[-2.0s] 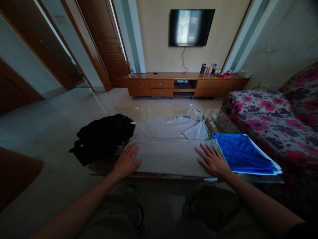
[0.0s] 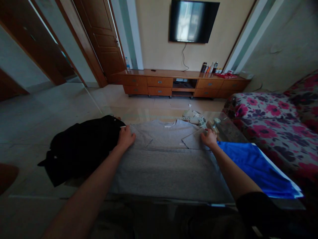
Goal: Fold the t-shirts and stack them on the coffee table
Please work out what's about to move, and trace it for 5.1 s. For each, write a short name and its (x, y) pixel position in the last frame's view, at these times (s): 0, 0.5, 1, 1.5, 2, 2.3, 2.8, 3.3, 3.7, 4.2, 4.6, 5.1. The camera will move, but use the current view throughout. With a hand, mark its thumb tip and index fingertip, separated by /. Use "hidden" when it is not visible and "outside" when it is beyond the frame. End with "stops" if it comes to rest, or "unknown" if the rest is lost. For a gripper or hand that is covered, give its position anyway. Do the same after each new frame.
gray t-shirt: (169, 158) (170, 157) (171, 159) (171, 176) (171, 179) (171, 179) (170, 176) (174, 172) (175, 170) (174, 168) stops
left hand: (134, 133)/(130, 126) (135, 129)/(132, 122) (135, 125)/(135, 122) (104, 172)/(110, 168) (145, 190)/(154, 178) (144, 191)/(146, 192) (141, 180)/(139, 183) (128, 148)/(126, 146) (128, 145)/(129, 145) (129, 149)/(128, 146) (128, 151)/(123, 152) (126, 154)/(124, 149)
right hand: (202, 134)/(206, 130) (200, 127)/(205, 127) (202, 125)/(203, 128) (233, 182)/(231, 177) (200, 175)/(194, 162) (212, 195)/(205, 192) (204, 190)/(204, 189) (218, 154)/(221, 156) (222, 149)/(221, 153) (217, 153)/(220, 154) (219, 153)/(220, 159) (217, 156)/(220, 159)

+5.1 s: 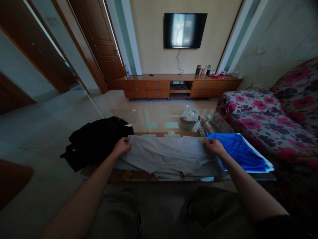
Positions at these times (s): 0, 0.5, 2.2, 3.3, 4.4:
left hand: (130, 144)/(129, 141) (127, 151)/(125, 153) (126, 148)/(130, 138) (151, 154)/(156, 148) (152, 161)/(152, 148)
right hand: (205, 143)/(207, 146) (203, 142)/(203, 146) (205, 142)/(205, 139) (187, 151)/(184, 145) (182, 160)/(181, 149)

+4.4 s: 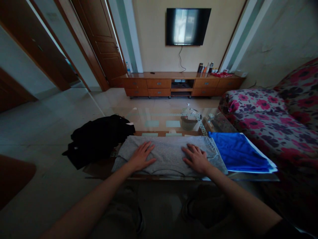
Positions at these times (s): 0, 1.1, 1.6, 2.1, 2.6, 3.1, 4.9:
left hand: (154, 160)/(154, 146) (152, 151)/(149, 142) (156, 149)/(150, 138) (168, 150)/(167, 138) (143, 145)/(138, 136) (140, 145)/(134, 136) (127, 147)/(130, 144)
right hand: (184, 159)/(183, 148) (189, 150)/(190, 141) (180, 147)/(185, 138) (164, 147)/(167, 138) (194, 144)/(197, 137) (197, 142)/(201, 136) (195, 146)/(199, 139)

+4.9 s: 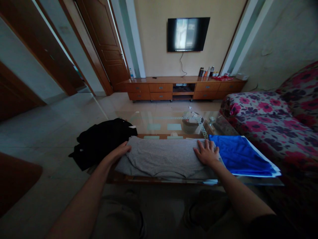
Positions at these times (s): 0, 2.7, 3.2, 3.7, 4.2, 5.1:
gray t-shirt: (168, 157) (180, 157) (182, 157) (182, 158) (183, 156) (176, 154)
left hand: (130, 149)/(132, 147) (173, 170)/(176, 161) (177, 170)/(179, 163) (174, 173)/(177, 170) (187, 184)/(187, 184) (157, 156)/(163, 150)
right hand: (196, 149)/(200, 142) (198, 152)/(200, 152) (196, 157)/(203, 154) (198, 154)/(202, 156) (200, 150)/(202, 147) (185, 154)/(188, 156)

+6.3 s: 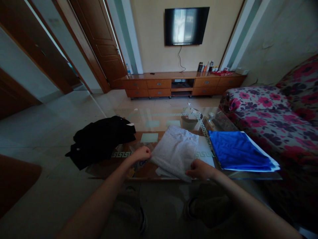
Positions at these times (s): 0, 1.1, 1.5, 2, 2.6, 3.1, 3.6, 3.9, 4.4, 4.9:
gray t-shirt: (175, 152) (172, 159) (171, 159) (171, 160) (170, 161) (167, 160) (170, 160) (172, 171) (171, 171) (176, 166)
left hand: (150, 158)/(149, 159) (152, 143)/(151, 147) (158, 134)/(158, 131) (158, 134)/(158, 138) (164, 136)/(163, 137) (162, 134)/(161, 137) (163, 137)/(161, 136) (161, 151)/(159, 148) unknown
right hand: (187, 174)/(194, 179) (188, 145)/(192, 151) (181, 134)/(182, 136) (183, 134)/(182, 135) (172, 138)/(170, 135) (162, 143)/(164, 135) (172, 141)/(176, 134) (172, 148)/(173, 143) (165, 148)/(165, 146) (175, 150)/(173, 144)

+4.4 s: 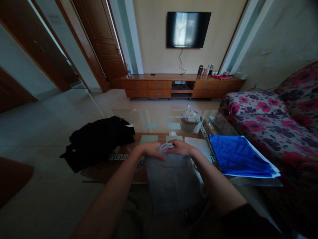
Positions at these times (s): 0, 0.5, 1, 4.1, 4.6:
gray t-shirt: (172, 177) (178, 172) (176, 169) (244, 155) (244, 156)
right hand: (166, 153)/(166, 150) (176, 155)/(175, 148) (181, 153)/(177, 146) (255, 138)/(269, 143) (233, 146)/(234, 140)

